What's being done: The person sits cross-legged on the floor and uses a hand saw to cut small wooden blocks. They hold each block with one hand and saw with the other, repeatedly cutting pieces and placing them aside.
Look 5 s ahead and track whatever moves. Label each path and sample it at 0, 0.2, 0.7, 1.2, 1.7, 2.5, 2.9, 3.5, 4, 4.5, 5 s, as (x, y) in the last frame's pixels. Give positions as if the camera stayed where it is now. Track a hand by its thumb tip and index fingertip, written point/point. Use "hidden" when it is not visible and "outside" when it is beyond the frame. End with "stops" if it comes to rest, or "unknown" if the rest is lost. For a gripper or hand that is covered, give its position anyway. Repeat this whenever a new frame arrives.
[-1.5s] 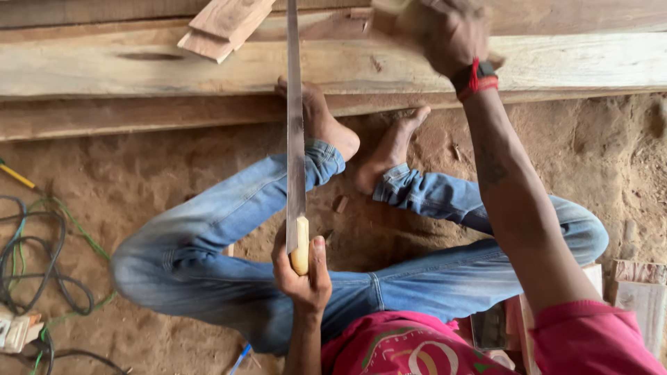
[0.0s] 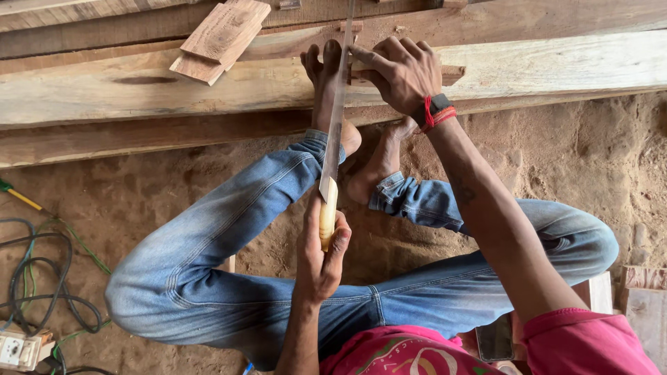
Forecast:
hand saw with pale yellow handle: (337, 120) (340, 100) (339, 96) (349, 37) (332, 167) (338, 119) (341, 104) (349, 57) (347, 54) (320, 198) (283, 167)
small reddish wooden block: (401, 73) (401, 74) (401, 76) (400, 74) (400, 78) (398, 70) (398, 71) (398, 71) (396, 71) (395, 69) (398, 58)
left hand: (346, 227)/(323, 190) (346, 191)/(325, 163) (344, 185)/(330, 162) (354, 109)/(337, 75) (334, 265)/(322, 250) (339, 207)/(331, 183) (346, 194)/(335, 171) (351, 127)/(338, 96) (345, 133)/(335, 104) (324, 317)/(300, 297) (313, 284)/(296, 279)
right hand: (359, 73)/(354, 47) (363, 71)/(356, 50) (363, 68)/(360, 53) (359, 67)/(355, 51) (365, 69)/(356, 48) (357, 72)/(378, 45) (355, 80)/(379, 44) (353, 71)/(375, 49) (350, 72)/(372, 50) (353, 71)/(372, 51) (361, 72)/(372, 38)

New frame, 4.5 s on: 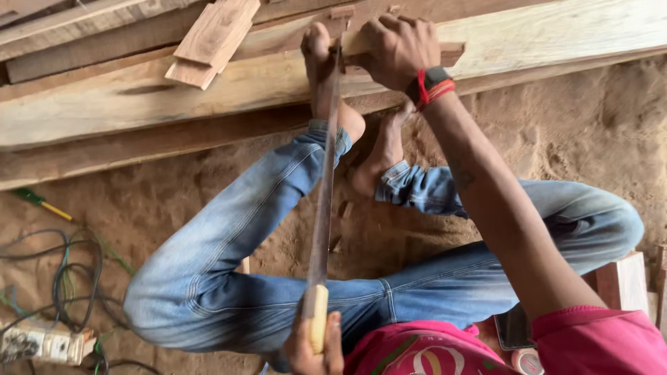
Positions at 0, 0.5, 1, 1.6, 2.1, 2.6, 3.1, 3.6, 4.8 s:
hand saw with pale yellow handle: (326, 193) (284, 165) (300, 149) (308, 141) (338, 131) (337, 102) (332, 142) (332, 27) (327, 131)
small reddish wooden block: (396, 52) (398, 40) (394, 28) (394, 32) (397, 51) stops
left hand: (337, 310)/(312, 292) (322, 280)/(305, 275) (332, 263)/(310, 254) (336, 257)/(319, 255) (349, 243)/(330, 221) (350, 203)/(330, 181) (345, 227)/(337, 214) (349, 86)/(330, 61) (339, 218)/(327, 196)
right hand: (351, 59)/(370, 35) (361, 59)/(369, 21) (379, 71)/outside (380, 37)/(374, 18) (361, 63)/(364, 25) (361, 64)/(347, 42) (361, 62)/(350, 42) (358, 62)/(348, 43) (352, 58)/(343, 41)

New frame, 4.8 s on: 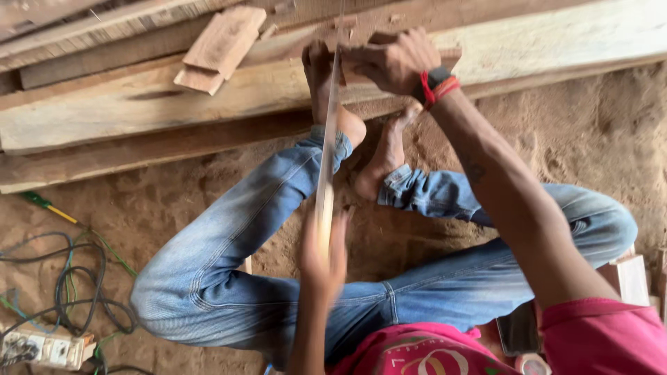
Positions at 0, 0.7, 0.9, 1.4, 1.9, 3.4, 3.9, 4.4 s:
hand saw with pale yellow handle: (330, 135) (330, 111) (338, 31) (216, 193) (259, 145) (219, 150) (212, 144) (231, 149)
small reddish wooden block: (398, 60) (397, 62) (397, 60) (391, 61) (427, 19) outside hidden hidden
wooden block with stepped end: (221, 49) (221, 49) (221, 49) (221, 49) (221, 49) (246, 37) (301, 47) (373, 61)
left hand: (342, 221)/(330, 199) (342, 198)/(332, 180) (352, 97)/(335, 70) (291, 298)/(271, 291) (299, 251)/(281, 251) (286, 260)/(266, 251) (282, 254)/(255, 238) (291, 273)/(282, 264)
right hand: (354, 67)/(346, 50) (357, 63)/(350, 44) (355, 63)/(347, 45) (370, 66)/(358, 26) (479, 24)/(476, 27) (250, 39)/(256, 41) unknown

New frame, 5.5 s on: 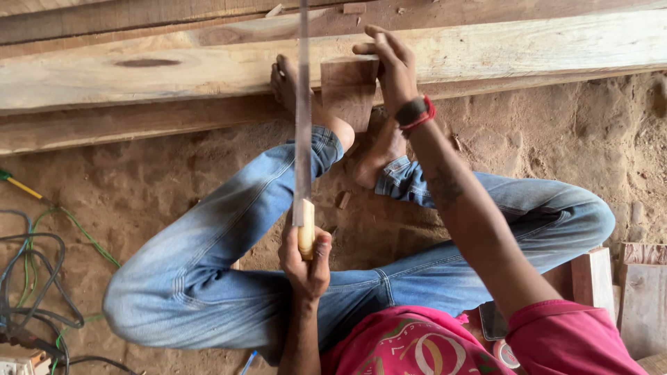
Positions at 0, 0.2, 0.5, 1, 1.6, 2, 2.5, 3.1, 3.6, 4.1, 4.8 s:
hand saw with pale yellow handle: (303, 125) (318, 128) (309, 127) (314, 126) (335, 116) (342, 108) (348, 109) (340, 107) (331, 153) (319, 117) (321, 153)
left hand: (326, 236)/(308, 218) (334, 236)/(314, 215) (328, 234)/(303, 208) (331, 232)/(309, 206) (348, 206)/(329, 180) (354, 206)/(335, 180) (361, 203)/(342, 181) (362, 197)/(350, 190) (341, 254)/(324, 235) (326, 205)/(307, 183) (337, 255)/(317, 239)
right hand: (380, 37)/(371, 25) (375, 53)/(373, 43) (355, 84)/(361, 59) (364, 53)/(362, 44) (354, 53)/(358, 58) (347, 52)/(355, 55) (352, 53)/(357, 57) (346, 61)/(355, 64) (358, 51)/(356, 57) (345, 56)/(353, 59) (341, 56)/(352, 60)

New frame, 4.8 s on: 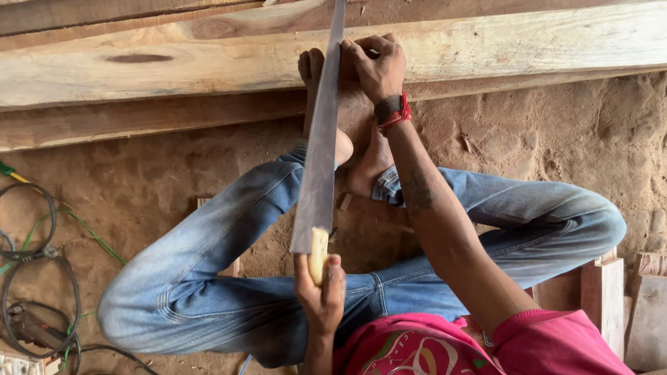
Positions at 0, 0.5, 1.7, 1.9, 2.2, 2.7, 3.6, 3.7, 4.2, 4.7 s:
hand saw with pale yellow handle: (322, 151) (348, 58) (335, 170) (337, 86) (340, 128) (340, 38) (335, 195) (338, 163) (339, 182) (339, 60)
left hand: (337, 257)/(317, 240) (363, 134)/(344, 110) (350, 265)/(339, 262) (349, 163)/(337, 140) (355, 198)/(351, 191) (352, 89)/(329, 55) (346, 290)/(329, 271) (349, 262)/(346, 256) (351, 275)/(336, 253) (353, 89)/(336, 55)

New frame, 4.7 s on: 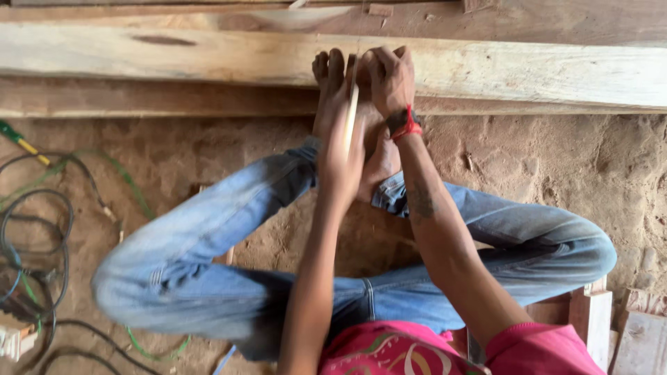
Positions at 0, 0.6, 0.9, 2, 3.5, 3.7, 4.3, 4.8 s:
hand saw with pale yellow handle: (355, 68) (359, 68) (336, 205) (344, 160) (338, 170) (360, 43) (356, 60) (339, 144)
left hand: (365, 97)/(353, 62) (362, 138)/(351, 107) (337, 281)/(334, 271) (348, 243)/(343, 227) (338, 258)/(327, 244) (363, 105)/(350, 79) (356, 118)/(347, 93) (341, 228)/(331, 206)

